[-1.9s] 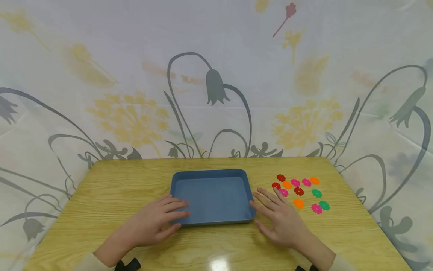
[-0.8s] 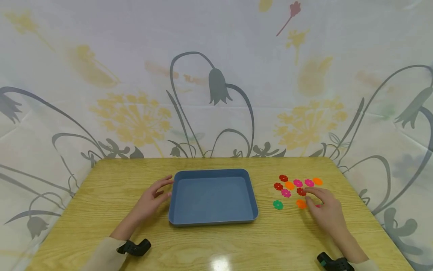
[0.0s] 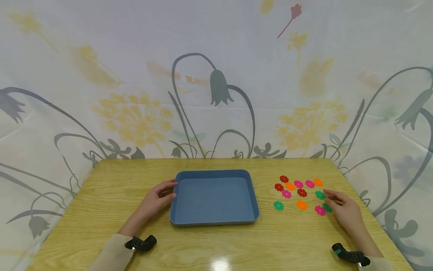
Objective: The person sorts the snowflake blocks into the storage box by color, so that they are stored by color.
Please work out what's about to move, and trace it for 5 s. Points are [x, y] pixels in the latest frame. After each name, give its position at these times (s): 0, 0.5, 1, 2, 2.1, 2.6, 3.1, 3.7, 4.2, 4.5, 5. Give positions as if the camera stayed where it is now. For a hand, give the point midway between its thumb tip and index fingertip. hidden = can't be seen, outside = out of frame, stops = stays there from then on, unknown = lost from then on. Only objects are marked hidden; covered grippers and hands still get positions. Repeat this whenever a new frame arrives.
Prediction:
green snowflake block: [320, 195] [320, 195] [320, 195] [321, 195] [321, 195] [321, 195] [323, 195] [290, 185] [252, 184] [233, 185] [214, 187]
left hand: [179, 189] [178, 189] [179, 191] [181, 192] [181, 192] [183, 196] stops
right hand: [324, 193] [325, 190] [322, 191] [320, 193] [320, 193] [320, 193] [323, 189] [290, 182] [253, 182] [235, 183] [216, 184]

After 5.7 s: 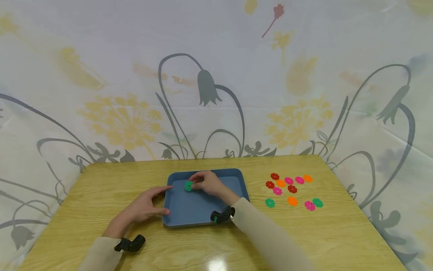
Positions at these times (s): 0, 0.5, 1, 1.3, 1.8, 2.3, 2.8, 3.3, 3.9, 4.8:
right hand: [192, 184] [192, 184] [188, 184] [188, 183] [189, 182] [188, 179] [207, 175] [255, 171] [316, 187] [318, 199]

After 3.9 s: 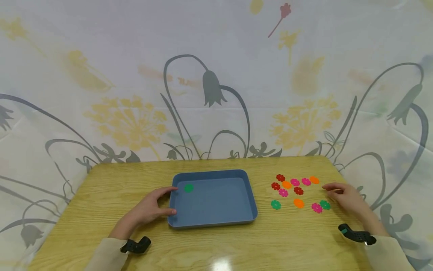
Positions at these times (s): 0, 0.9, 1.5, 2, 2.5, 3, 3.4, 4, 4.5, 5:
green snowflake block: [325, 205] [325, 205] [325, 204] [326, 204] [327, 203] [328, 201] [329, 199] [330, 194] [303, 190] [269, 182]
right hand: [324, 189] [326, 201] [324, 204] [325, 204] [326, 204] [326, 201] [329, 196] [329, 191] [305, 187] [270, 180]

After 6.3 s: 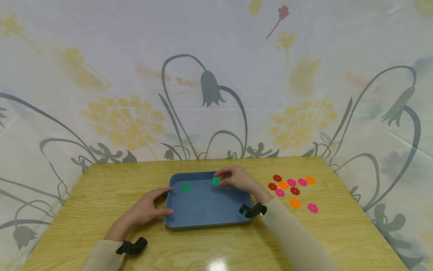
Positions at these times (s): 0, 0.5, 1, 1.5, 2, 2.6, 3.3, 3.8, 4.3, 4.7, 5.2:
green snowflake block: [217, 181] [203, 184] [192, 192] [188, 197] [186, 200] stops
right hand: [219, 180] [204, 183] [195, 188] [191, 192] [188, 195] [188, 192] [189, 191] [197, 188] [224, 178] [253, 180] [268, 193]

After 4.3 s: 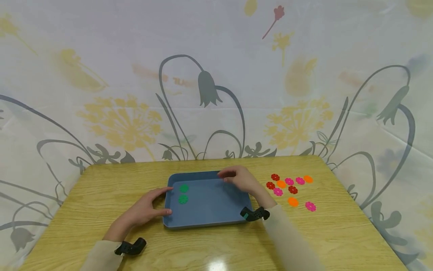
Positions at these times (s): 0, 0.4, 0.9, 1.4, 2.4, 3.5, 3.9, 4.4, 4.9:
green snowflake block: [271, 203] [271, 203] [271, 203] [267, 202] [261, 193] [226, 186] [209, 190] [193, 207] [184, 211]
right hand: [223, 178] [251, 179] [266, 192] [266, 201] [263, 190] [228, 183] [212, 187] [195, 201] [187, 205]

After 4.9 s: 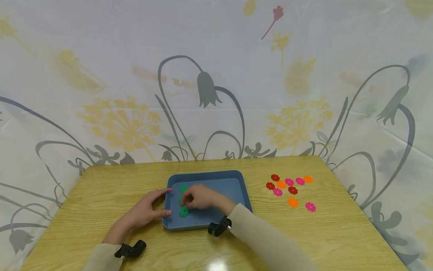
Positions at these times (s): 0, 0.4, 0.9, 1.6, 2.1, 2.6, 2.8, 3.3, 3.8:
right hand: [187, 206] [185, 207] [185, 208] [185, 207] [192, 192] [222, 181] [240, 178] [277, 180] [281, 184]

